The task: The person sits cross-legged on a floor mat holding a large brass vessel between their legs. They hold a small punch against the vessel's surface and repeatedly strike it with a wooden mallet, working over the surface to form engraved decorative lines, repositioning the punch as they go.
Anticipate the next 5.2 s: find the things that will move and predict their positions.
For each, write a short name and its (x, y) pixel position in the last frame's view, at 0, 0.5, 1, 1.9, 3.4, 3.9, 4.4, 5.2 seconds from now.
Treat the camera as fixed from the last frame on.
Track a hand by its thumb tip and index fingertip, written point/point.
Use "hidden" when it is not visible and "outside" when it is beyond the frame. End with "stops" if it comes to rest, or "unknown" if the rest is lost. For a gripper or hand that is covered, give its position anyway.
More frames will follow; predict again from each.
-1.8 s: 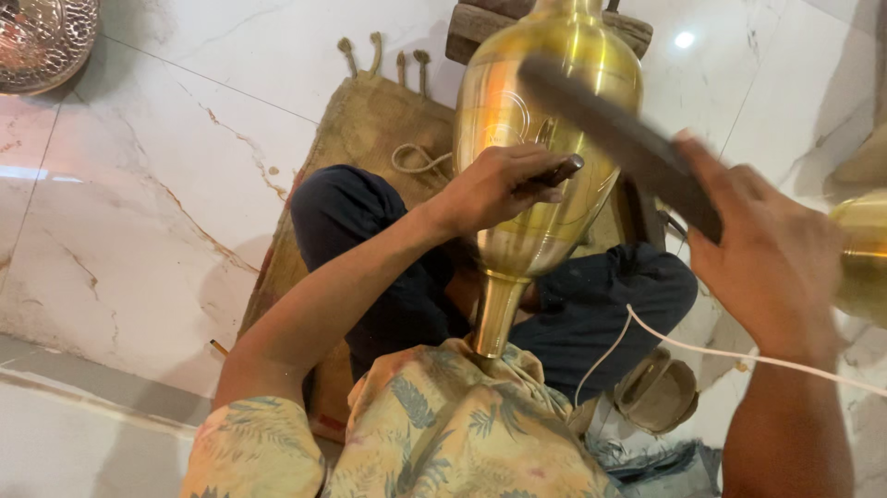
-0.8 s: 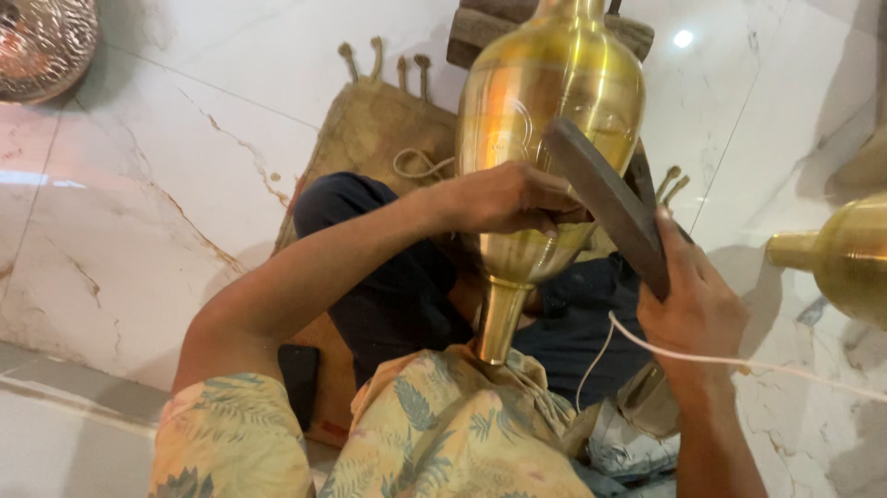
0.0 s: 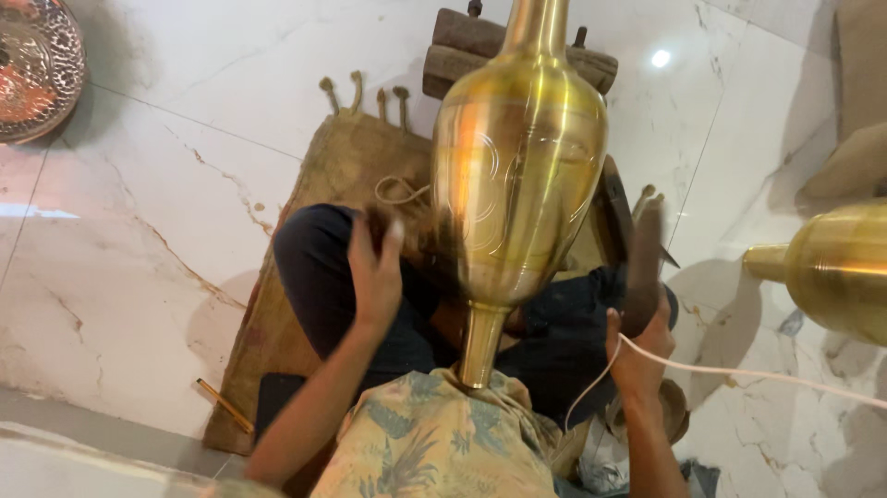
dark wooden mallet stick: (642, 277) (663, 271) (669, 270) (616, 235) (788, 63) (739, 50) (687, 113) (667, 203)
small metal punch: (377, 221) (468, 343) (413, 297) (628, 175) (575, 94) (587, 92) (603, 106) (612, 152)
left hand: (401, 226)/(395, 220) (497, 361)/(458, 303) (435, 301)/(417, 289) (601, 183)/(647, 180) (581, 122)/(586, 77) (587, 123)/(596, 86) (600, 135)/(617, 102) (589, 169)/(624, 148)
right hand: (614, 313)/(659, 279) (622, 291)/(644, 279) (623, 296)/(648, 280) (598, 270)/(637, 238) (723, 128)/(792, 34) (711, 118)/(728, 20) (692, 153)/(707, 68) (662, 218)/(712, 183)

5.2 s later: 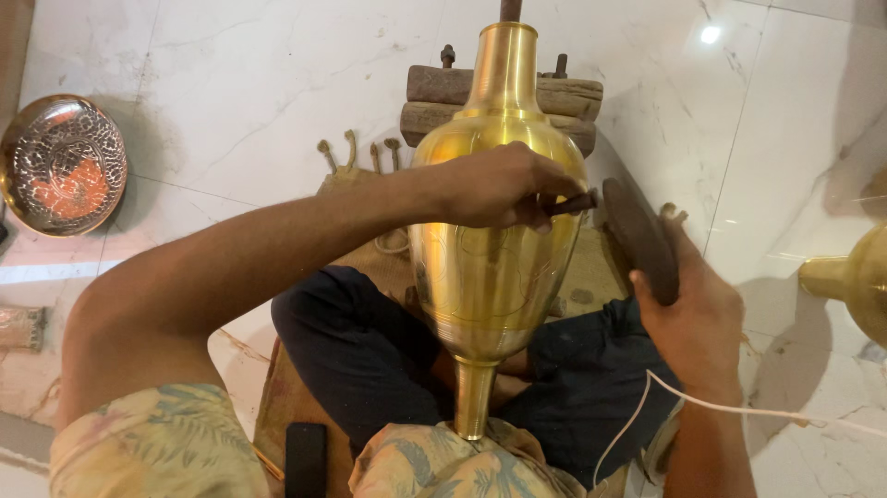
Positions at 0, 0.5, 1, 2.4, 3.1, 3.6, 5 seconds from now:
dark wooden mallet stick: (646, 249) (678, 288) (704, 306) (686, 265) (676, 153) (555, 180) (411, 222)
small metal punch: (571, 205) (565, 233) (557, 244) (516, 222) (485, 190) (441, 196) (406, 242)
left hand: (548, 224)/(585, 198) (539, 247)/(573, 236) (532, 256)/(559, 252) (493, 245)/(528, 223) (477, 219)/(497, 188) (459, 213)/(461, 174) (433, 236)/(422, 239)
right hand: (641, 267)/(695, 224) (607, 306)/(666, 282) (610, 299)/(700, 281) (599, 290)/(648, 267) (595, 237)/(633, 162) (576, 203)/(553, 114) (425, 229)/(340, 181)

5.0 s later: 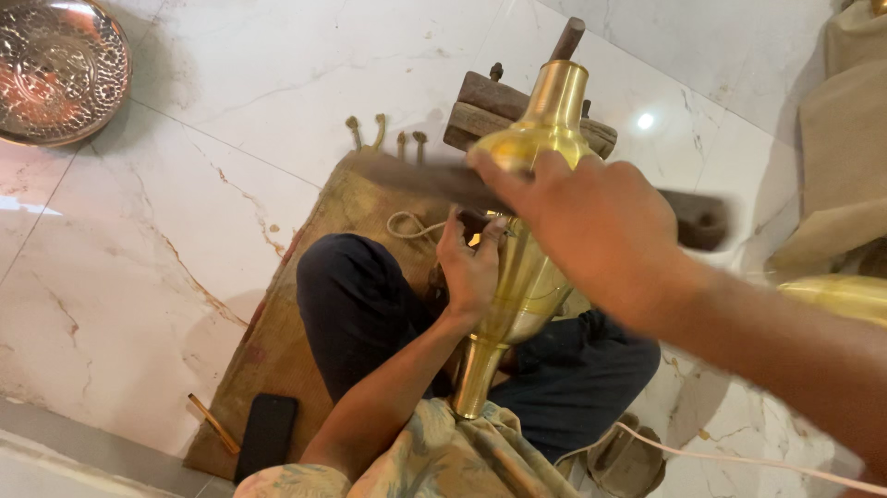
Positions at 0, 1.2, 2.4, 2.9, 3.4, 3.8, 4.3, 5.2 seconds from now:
dark wooden mallet stick: (541, 196) (684, 197) (665, 239) (733, 279) (628, 283) (690, 315) (595, 306) (645, 225)
small metal punch: (474, 221) (587, 177) (597, 210) (597, 229) (589, 248) (577, 259) (553, 266) (509, 220)
left hand: (501, 220)/(489, 221) (587, 205)/(598, 170) (584, 229)/(615, 202) (576, 247)/(604, 234) (564, 260)/(603, 250) (551, 267)/(584, 263) (535, 269)/(553, 273) (529, 223)/(512, 208)
right hand: (554, 205)/(482, 151) (683, 233)/(696, 163) (662, 271)/(695, 217) (637, 294)/(671, 288) (619, 305)/(648, 300) (617, 302)/(644, 306) (606, 305)/(617, 311) (652, 271)/(673, 207)

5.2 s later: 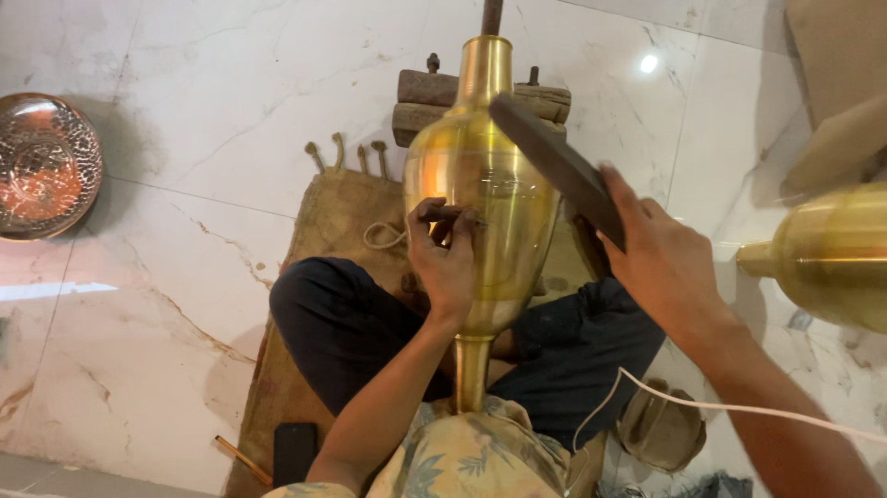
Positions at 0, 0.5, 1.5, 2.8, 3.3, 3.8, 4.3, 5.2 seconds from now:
dark wooden mallet stick: (582, 187) (434, 148) (529, 134) (651, 184) (635, 172) (633, 172) (634, 202) (652, 202)
small metal punch: (446, 213) (440, 216) (464, 207) (497, 193) (507, 192) (523, 194) (463, 196) (488, 212)
left hand: (467, 211)/(446, 200) (467, 210)/(450, 207) (486, 207)/(470, 187) (514, 207)/(513, 178) (522, 209)/(518, 185) (529, 223)/(536, 193) (480, 203)/(466, 186) (507, 222)/(497, 201)
right hand: (604, 233)/(603, 162) (552, 172)/(475, 109) (580, 163)/(528, 79) (657, 186)/(605, 134) (661, 194)/(628, 132) (633, 217)/(650, 145) (626, 260)/(661, 195) (649, 207)/(583, 151)

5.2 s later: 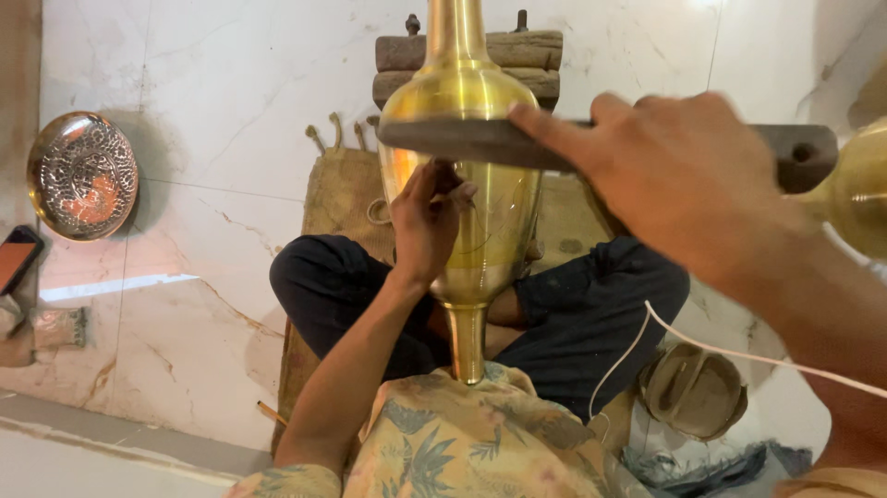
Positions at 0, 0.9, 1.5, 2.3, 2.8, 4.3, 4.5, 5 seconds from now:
dark wooden mallet stick: (596, 147) (581, 147) (610, 171) (558, 180) (569, 195) (546, 274) (583, 242) (701, 247)
small metal punch: (446, 177) (477, 170) (474, 175) (462, 198) (457, 211) (467, 239) (323, 241) (268, 257)
left hand: (467, 186)/(454, 164) (491, 193)/(489, 163) (488, 193)/(487, 163) (480, 207)/(471, 190) (481, 211)/(469, 194) (483, 246)/(470, 235) (329, 228)/(334, 221) (274, 254)/(265, 242)
right hand: (595, 153)/(512, 98) (591, 185)/(569, 105) (611, 188)/(589, 117) (569, 193)/(529, 121) (575, 203)/(510, 147) (558, 264)/(512, 244) (608, 274)/(619, 223) (652, 283)/(675, 279)

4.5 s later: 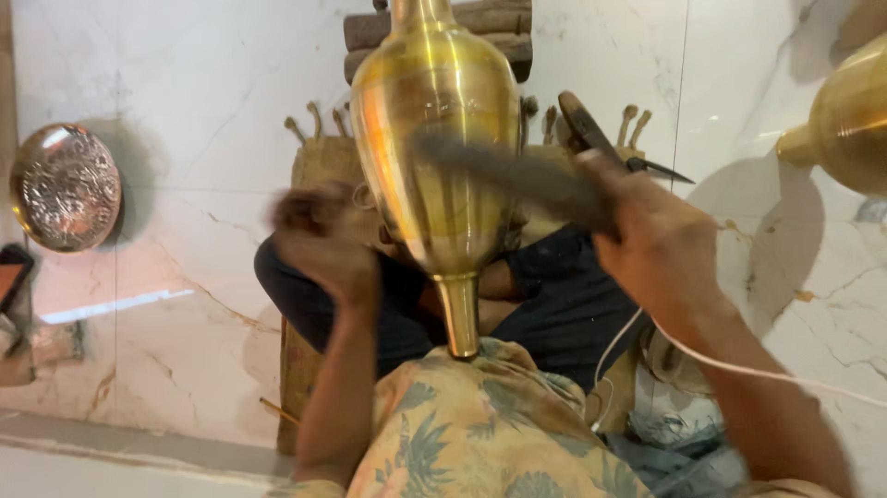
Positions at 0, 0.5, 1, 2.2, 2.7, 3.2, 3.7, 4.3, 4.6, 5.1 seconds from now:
dark wooden mallet stick: (561, 191) (688, 196) (682, 190) (643, 219) (571, 209) (611, 147) (673, 132) (625, 170) (657, 179) (583, 194)
small metal punch: (298, 214) (248, 241) (280, 205) (370, 171) (495, 151) (506, 157) (511, 165) (514, 179) (515, 189) (512, 196)
left hand: (302, 200)/(308, 193) (254, 238)/(245, 227) (285, 203)/(278, 194) (398, 176)/(383, 159) (492, 181)/(508, 126) (500, 185)/(518, 146) (499, 190)/(524, 156) (499, 198)/(528, 171) (500, 211)/(526, 189) (498, 216)/(527, 189)
right hand: (591, 223)/(595, 164) (642, 238)/(665, 231) (642, 230)/(664, 227) (582, 256)/(628, 225) (561, 249)/(597, 197) (586, 200)/(603, 176) (582, 206)/(606, 188) (573, 226)/(599, 209) (569, 226)/(588, 223) (568, 230)/(586, 232)

